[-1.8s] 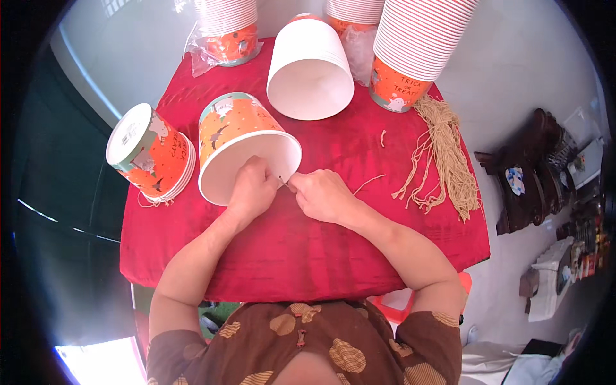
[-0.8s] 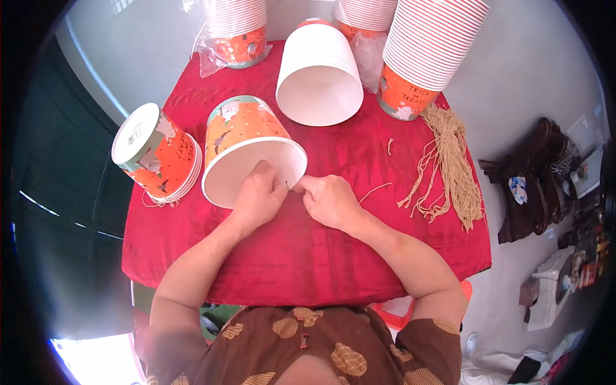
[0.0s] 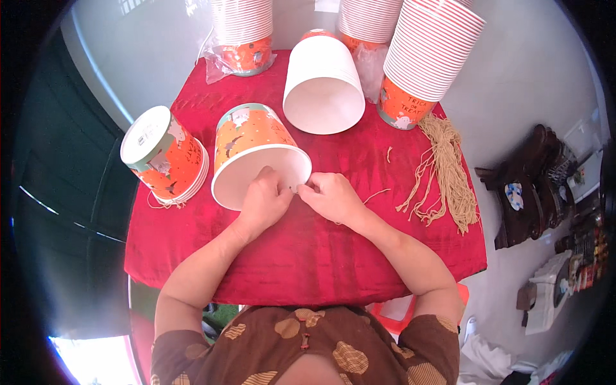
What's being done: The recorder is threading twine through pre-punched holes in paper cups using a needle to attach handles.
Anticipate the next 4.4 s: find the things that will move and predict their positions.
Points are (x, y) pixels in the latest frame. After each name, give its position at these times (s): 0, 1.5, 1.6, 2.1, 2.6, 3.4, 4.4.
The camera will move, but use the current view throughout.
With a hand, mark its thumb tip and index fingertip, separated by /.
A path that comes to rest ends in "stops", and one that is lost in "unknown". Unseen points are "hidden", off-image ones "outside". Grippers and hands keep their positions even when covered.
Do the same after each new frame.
orange Halloween paper cup: (259, 155) (271, 122) (266, 119) (237, 122) (256, 128) (262, 134) (242, 132)
strand of tan twine: (297, 193) (327, 150) (317, 151) (267, 172) (284, 184) (301, 192) (260, 201)
left hand: (284, 189)/(278, 190) (238, 154)/(249, 162) (233, 150)/(247, 155) (230, 159)/(242, 154) (246, 167)/(258, 166) (249, 171)/(258, 167) (249, 171)/(271, 172)
right hand: (304, 188)/(309, 193) (330, 160)/(332, 140) (328, 171)/(329, 162) (314, 199)/(319, 202) (346, 163)/(341, 156) (367, 153)/(362, 141) (325, 186)/(317, 174)

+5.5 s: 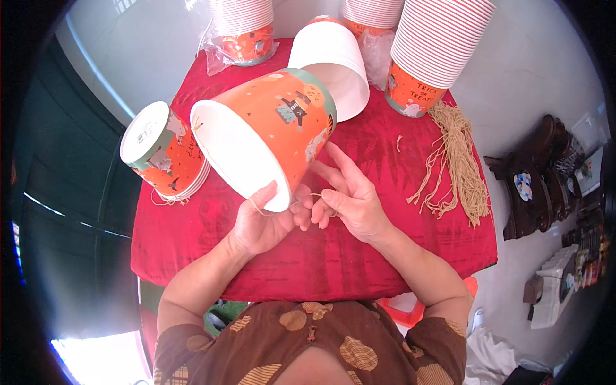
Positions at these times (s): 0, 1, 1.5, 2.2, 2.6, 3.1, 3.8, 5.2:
orange Halloween paper cup: (264, 133) (266, 132) (253, 132) (280, 140) (281, 141) (274, 140) (296, 138) (257, 156)
strand of tan twine: (255, 206) (251, 203) (249, 199) (262, 201) (263, 202) (259, 199) (283, 218) (296, 196)
left hand: (267, 179)/(304, 179) (269, 179)/(296, 182) (254, 169)/(301, 190) (272, 177)/(313, 185) (274, 178)/(315, 182) (273, 178)/(310, 187) (290, 188)/(305, 192) (293, 182)/(289, 178)
right hand: (327, 189)/(330, 144) (314, 199)/(315, 195) (320, 199)/(325, 201) (323, 207)/(330, 212) (320, 207)/(327, 212) (319, 203)/(321, 208) (328, 179)/(322, 186) (301, 179)/(294, 183)

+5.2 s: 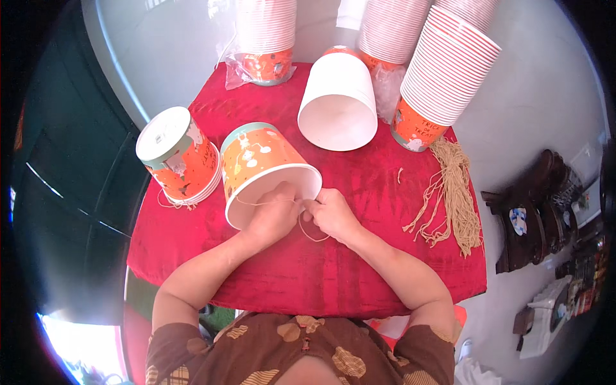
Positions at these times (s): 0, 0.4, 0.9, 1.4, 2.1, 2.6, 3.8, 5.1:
left hand: (297, 202)/(293, 198) (286, 201)/(289, 192) (299, 203)/(295, 199) (295, 194)/(290, 195) (295, 203)/(295, 196) (293, 200)/(289, 201) (296, 199)/(295, 205) (308, 212)/(303, 209)
right hand: (305, 200)/(298, 204) (306, 200)/(300, 207) (304, 198)/(300, 206) (306, 199)/(306, 207) (305, 201)/(305, 210) (306, 201)/(307, 210) (302, 201)/(302, 211) (314, 205)/(314, 208)

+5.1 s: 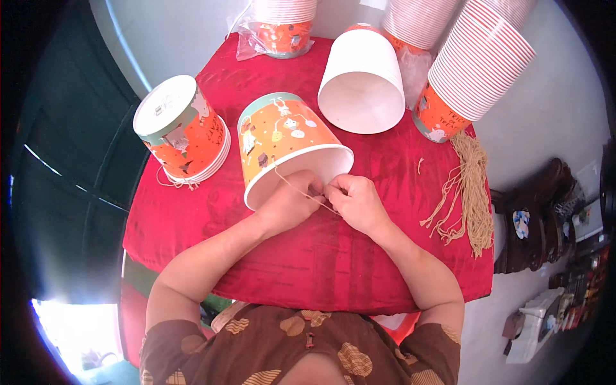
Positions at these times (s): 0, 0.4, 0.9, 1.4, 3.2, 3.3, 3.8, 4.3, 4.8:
orange Halloween paper cup: (290, 149) (289, 148) (287, 147) (284, 148) (286, 142) (285, 141) (288, 140) (295, 138) (294, 139)
strand of tan twine: (313, 198) (303, 205) (277, 236) (278, 236) (283, 220) (283, 220) (284, 224) (300, 227) (294, 226)
left hand: (321, 197)/(317, 194) (321, 199)/(315, 194) (320, 195)/(316, 191) (313, 193)/(312, 190) (315, 184)/(312, 182) (315, 187)/(313, 182) (315, 190)/(317, 181) (316, 187)/(324, 175) (311, 186)/(309, 183)
right hand: (329, 190)/(329, 193) (318, 202)/(318, 200) (306, 252)/(302, 249) (332, 189)/(328, 176) (332, 191)/(328, 188) (332, 192)/(327, 189) (333, 182)/(333, 178) (332, 180)/(329, 175) (330, 180)/(323, 169)

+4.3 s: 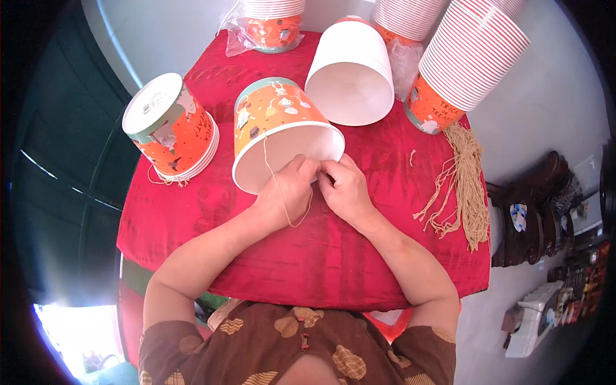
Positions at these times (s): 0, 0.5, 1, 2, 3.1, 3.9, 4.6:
orange Halloween paper cup: (284, 132) (282, 133) (282, 133) (269, 137) (263, 144) (265, 143) (268, 141)
strand of tan twine: (290, 221) (284, 221) (281, 221) (278, 220) (291, 201) (296, 210) (297, 210)
left hand: (306, 181)/(314, 169) (301, 180)/(299, 177) (305, 180)/(300, 178) (292, 179)/(287, 179) (305, 171)/(301, 178) (305, 180)/(304, 176) (306, 182)/(305, 177)
right hand: (321, 173)/(318, 168) (320, 173)/(313, 162) (316, 176)/(314, 171) (316, 186)/(315, 179) (320, 180)/(321, 176) stops

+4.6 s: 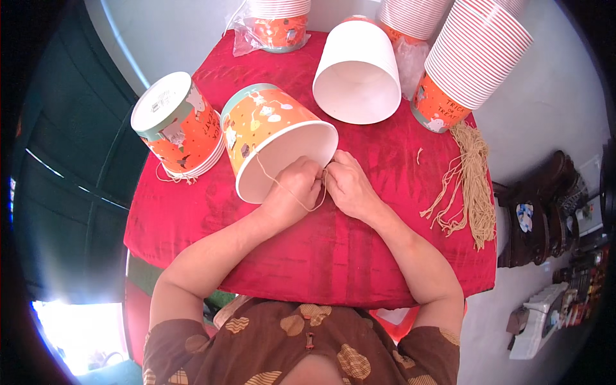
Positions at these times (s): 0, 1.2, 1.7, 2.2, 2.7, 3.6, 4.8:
strand of tan twine: (305, 208) (299, 206) (301, 207) (302, 207) (299, 203) (303, 199) (301, 192)
left hand: (314, 180)/(313, 175) (311, 176)/(310, 173) (309, 174)/(306, 174) (310, 173)/(307, 174) (309, 170)/(306, 172) (304, 175)/(303, 169) (303, 178)/(300, 177)
right hand: (327, 174)/(329, 177) (329, 180)/(325, 169) (327, 184)/(325, 175) (321, 181)/(323, 170) (318, 181)/(321, 176) (317, 175)/(322, 177) (317, 183)/(320, 184)

